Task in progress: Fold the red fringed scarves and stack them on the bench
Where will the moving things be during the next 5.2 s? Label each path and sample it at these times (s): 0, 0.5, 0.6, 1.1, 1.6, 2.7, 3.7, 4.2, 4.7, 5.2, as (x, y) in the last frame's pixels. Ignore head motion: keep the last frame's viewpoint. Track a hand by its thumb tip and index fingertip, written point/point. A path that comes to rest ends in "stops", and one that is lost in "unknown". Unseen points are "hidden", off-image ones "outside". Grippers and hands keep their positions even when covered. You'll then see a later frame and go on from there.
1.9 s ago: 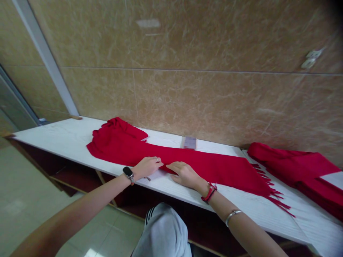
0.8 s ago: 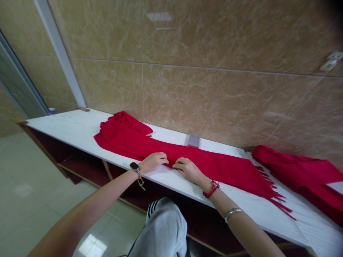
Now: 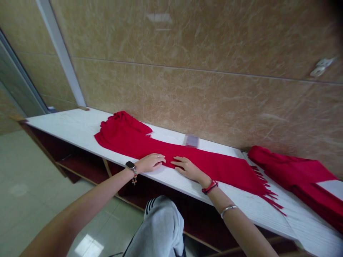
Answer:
red fringed scarf: (169, 152) (168, 153) (168, 153) (166, 153) (162, 152) (165, 152) (169, 154) (169, 154) (169, 154) (169, 151)
left hand: (162, 163)/(166, 164) (159, 159)/(159, 159) (161, 162)/(161, 161) (145, 155)/(149, 156) (142, 157)/(146, 158) (155, 160)/(160, 163) (160, 160)/(159, 151) (160, 159)/(160, 151) (160, 160)/(160, 151) (155, 158)/(163, 158)
right hand: (176, 168)/(170, 163) (176, 169)/(170, 166) (176, 169)/(170, 166) (174, 169)/(170, 163) (163, 165)/(159, 166) (168, 166)/(164, 163) (187, 173)/(185, 164) (177, 160)/(178, 151) (211, 166)/(210, 159) (174, 163)/(169, 160)

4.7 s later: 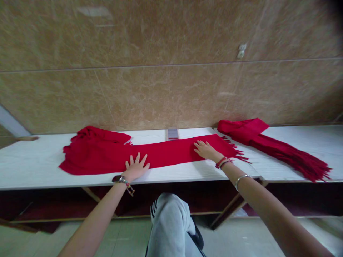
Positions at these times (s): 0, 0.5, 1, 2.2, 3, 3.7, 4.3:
left hand: (149, 164)/(146, 156) (143, 164)/(151, 161) (144, 162)/(148, 162) (147, 164)/(152, 158) (147, 158)/(152, 153) (146, 149)/(143, 144) (151, 154)/(150, 148)
right hand: (195, 150)/(192, 145) (163, 162)/(157, 161) (161, 160)/(159, 162) (166, 167)/(159, 168) (165, 166)/(159, 168) (165, 166)/(159, 168) (156, 156)/(155, 150)

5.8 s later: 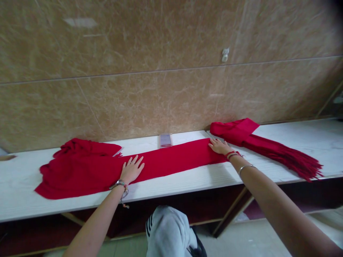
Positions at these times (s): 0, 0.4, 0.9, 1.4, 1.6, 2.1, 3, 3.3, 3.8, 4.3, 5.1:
red fringed scarf: (147, 164) (147, 164) (147, 164) (141, 167) (139, 166) (139, 164) (138, 166) (138, 167) (136, 167) (133, 170) (132, 174)
left hand: (143, 165)/(142, 157) (144, 165)/(143, 158) (142, 166)/(142, 160) (132, 181)/(136, 172) (119, 186)/(129, 180) (122, 181)/(125, 182) (120, 187)/(127, 184) (117, 189)/(124, 187) (119, 194)/(128, 185) (120, 195)/(128, 187) (117, 197)/(128, 186)
right hand: (209, 144)/(208, 140) (150, 170)/(148, 161) (150, 173)/(148, 165) (143, 183)/(139, 180) (146, 179)/(139, 179) (138, 179)/(138, 180) (135, 186)/(132, 188) (136, 186)/(133, 188) (135, 184)/(131, 183) (136, 174)/(127, 176) (134, 170)/(127, 172)

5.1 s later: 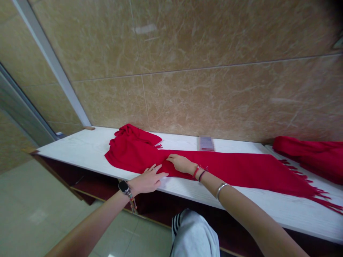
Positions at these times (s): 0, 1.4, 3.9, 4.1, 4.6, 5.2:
red fringed scarf: (170, 165) (179, 161) (179, 161) (179, 161) (181, 161) (180, 158)
left hand: (158, 181)/(167, 175) (164, 177)/(168, 170) (173, 158)/(172, 150) (173, 158)/(172, 151) (181, 155)/(183, 151) (179, 149)/(178, 150)
right hand: (174, 162)/(166, 161) (176, 161)/(173, 154) (267, 162)/(262, 155) (240, 164)/(237, 155) (192, 177)/(189, 176) (184, 174)/(184, 175)

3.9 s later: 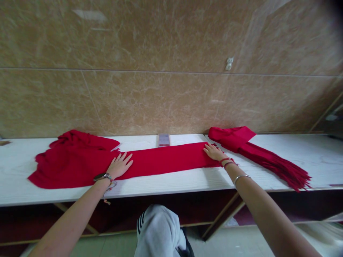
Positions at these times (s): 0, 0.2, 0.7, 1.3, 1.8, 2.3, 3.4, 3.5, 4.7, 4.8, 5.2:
red fringed scarf: (141, 162) (141, 162) (140, 163) (139, 161) (140, 161) (142, 159) (150, 166) (150, 165) (144, 166) (142, 164) (139, 165)
left hand: (132, 162)/(131, 154) (132, 162)/(132, 155) (140, 157)/(142, 153) (138, 152)/(139, 153) (141, 152)/(141, 153) (144, 148)/(142, 150) (200, 135)/(199, 137) (200, 138)/(199, 140) unknown
right hand: (204, 149)/(202, 145) (187, 154)/(185, 148) (148, 176)/(146, 176) (140, 175)/(141, 176) (143, 175)/(142, 177) (145, 173)/(144, 175) (223, 153)/(218, 152) (224, 156)/(219, 154) (178, 163)/(175, 154) (179, 164)/(176, 157) (185, 165)/(181, 158)

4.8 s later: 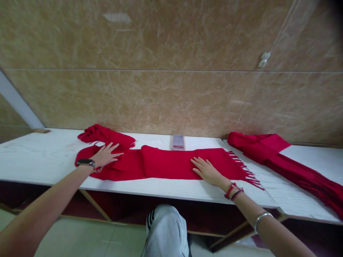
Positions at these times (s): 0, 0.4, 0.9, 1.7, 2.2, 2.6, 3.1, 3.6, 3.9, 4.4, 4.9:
red fringed scarf: (155, 163) (152, 163) (149, 165) (148, 165) (144, 162) (143, 162) (144, 162) (143, 163) (143, 163) stops
left hand: (114, 157)/(119, 152) (129, 157)/(132, 149) (121, 164)/(122, 157) (131, 172)/(135, 167) unknown
right hand: (193, 168)/(190, 160) (200, 170)/(196, 161) (210, 168)/(206, 161) (173, 173)/(169, 165) (147, 178)/(139, 174) (143, 176)/(141, 175) (145, 175)/(146, 177) (144, 177)/(144, 178) (143, 181)/(141, 181) (145, 182)/(136, 180) (147, 178)/(145, 179)

